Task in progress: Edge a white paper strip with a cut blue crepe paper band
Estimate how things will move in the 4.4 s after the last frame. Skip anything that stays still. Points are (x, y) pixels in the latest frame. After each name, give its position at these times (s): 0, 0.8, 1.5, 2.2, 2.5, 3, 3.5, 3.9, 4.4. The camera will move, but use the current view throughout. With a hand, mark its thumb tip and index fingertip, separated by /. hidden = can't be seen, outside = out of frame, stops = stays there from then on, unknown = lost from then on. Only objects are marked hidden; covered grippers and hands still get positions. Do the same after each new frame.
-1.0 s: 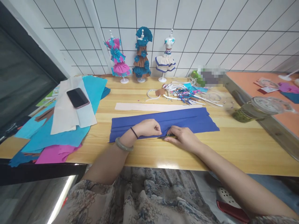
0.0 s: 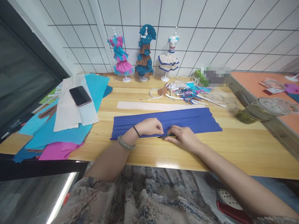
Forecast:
black and yellow thread snips: (169, 136) (168, 136) (165, 136) (164, 136) (164, 136) (162, 137) (161, 137) stops
left hand: (163, 134)/(161, 135) (157, 137)/(155, 134) (154, 135)/(153, 135) stops
right hand: (167, 139)/(168, 135) (166, 139)/(168, 135) (163, 139)/(165, 135) (162, 139)/(164, 136) (162, 139)/(164, 136) (160, 139)/(162, 136) (159, 139)/(161, 136) (157, 140)/(160, 136) (156, 140)/(159, 137)

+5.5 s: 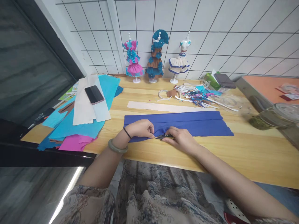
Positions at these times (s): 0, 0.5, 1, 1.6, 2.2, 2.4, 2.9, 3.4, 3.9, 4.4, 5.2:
black and yellow thread snips: (166, 136) (166, 136) (164, 136) (163, 137) (161, 137) (160, 137) (160, 137) (159, 137) (157, 137) stops
left hand: (154, 138)/(152, 135) (153, 133)/(153, 134) (153, 134)/(153, 135) (153, 134)/(153, 135) (152, 134)/(153, 135) (152, 134)/(153, 135) (152, 134)/(153, 135) (152, 134)/(153, 135) (152, 134)/(153, 135) (148, 133)/(149, 129) (143, 135)/(143, 135)
right hand: (164, 140)/(166, 136) (163, 139)/(166, 136) (161, 139)/(164, 136) (160, 140)/(163, 137) (158, 139)/(161, 137) (157, 140)/(160, 137) (156, 140)/(159, 137) (155, 140)/(159, 138) (153, 140)/(157, 137) stops

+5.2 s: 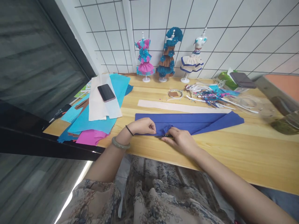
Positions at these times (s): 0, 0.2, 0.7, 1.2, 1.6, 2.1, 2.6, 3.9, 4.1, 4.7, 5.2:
black and yellow thread snips: (167, 136) (167, 136) (165, 136) (163, 136) (162, 136) (161, 136) (160, 136) (156, 135) (155, 135) (154, 135) (152, 135)
left hand: (155, 133)/(154, 134) (154, 134)/(154, 134) (154, 134)/(154, 134) (154, 134)/(153, 134) (154, 134)/(154, 134) (154, 134)/(154, 134) (149, 135)/(150, 130) (146, 133)/(146, 134) stops
right hand: (163, 138)/(168, 137) (163, 139)/(168, 138) (161, 139)/(165, 137) (159, 139)/(164, 136) (158, 139)/(162, 137) (156, 138)/(161, 137) (156, 138)/(161, 137) (152, 138)/(157, 136) (152, 138)/(156, 136) (150, 138)/(154, 136) (148, 138)/(152, 136)

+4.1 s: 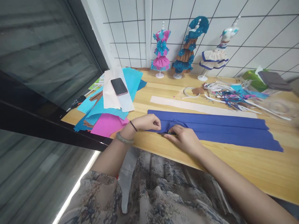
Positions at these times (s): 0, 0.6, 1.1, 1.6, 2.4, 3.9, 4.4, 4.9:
black and yellow thread snips: (169, 133) (167, 133) (166, 132) (165, 132) (162, 132) (160, 132) (159, 132) (156, 132)
left hand: (160, 129)/(159, 130) (160, 129)/(159, 130) (159, 129)/(159, 131) (160, 130)/(159, 131) (159, 129)/(159, 130) (159, 129)/(159, 130) (149, 129)/(153, 124) (148, 129)/(152, 125)
right hand: (166, 136)/(169, 134) (164, 135)/(167, 134) (162, 135)/(165, 133) (161, 135)/(164, 133) (159, 135)/(162, 134) (155, 135)/(160, 133) (155, 135)/(160, 133) (152, 134)/(157, 133)

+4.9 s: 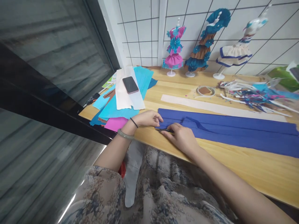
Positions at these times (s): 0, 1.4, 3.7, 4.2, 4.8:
large blue crepe paper sheet: (221, 130) (224, 127) hidden (103, 43) (145, 86)
black and yellow thread snips: (166, 130) (203, 146) hidden hidden hidden
narrow blue crepe paper band: (209, 131) (209, 131) (213, 139) (213, 138) (212, 136)
right hand: (163, 131)/(168, 131) (207, 149)/(204, 145) (294, 145)/(282, 142) unknown

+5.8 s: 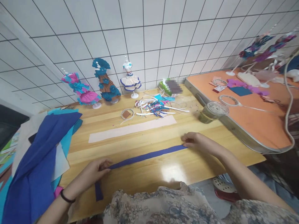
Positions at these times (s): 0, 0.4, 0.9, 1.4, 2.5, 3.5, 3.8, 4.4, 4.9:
narrow blue crepe paper band: (143, 157) (142, 154) (145, 155) (145, 155) (145, 155) (145, 155) (145, 155) (144, 155) (149, 157)
white paper strip: (135, 128) (135, 128) (135, 128) (135, 128) (142, 137) (141, 140) stops
left hand: (111, 168)/(112, 165) (106, 166)/(110, 160) (101, 145)/(100, 140) (106, 152)/(104, 142) (108, 155)/(108, 149) (122, 158)/(119, 144) (121, 159)/(118, 145) (129, 161)/(128, 156) (154, 160)/(154, 150)
right hand: (185, 144)/(184, 143) (190, 143)/(192, 145) (179, 121)/(181, 123) (178, 123)/(183, 127) (184, 132)/(181, 131) (157, 146)/(153, 134) (159, 142)/(155, 134) (163, 153)/(163, 154) (165, 155)/(164, 155)

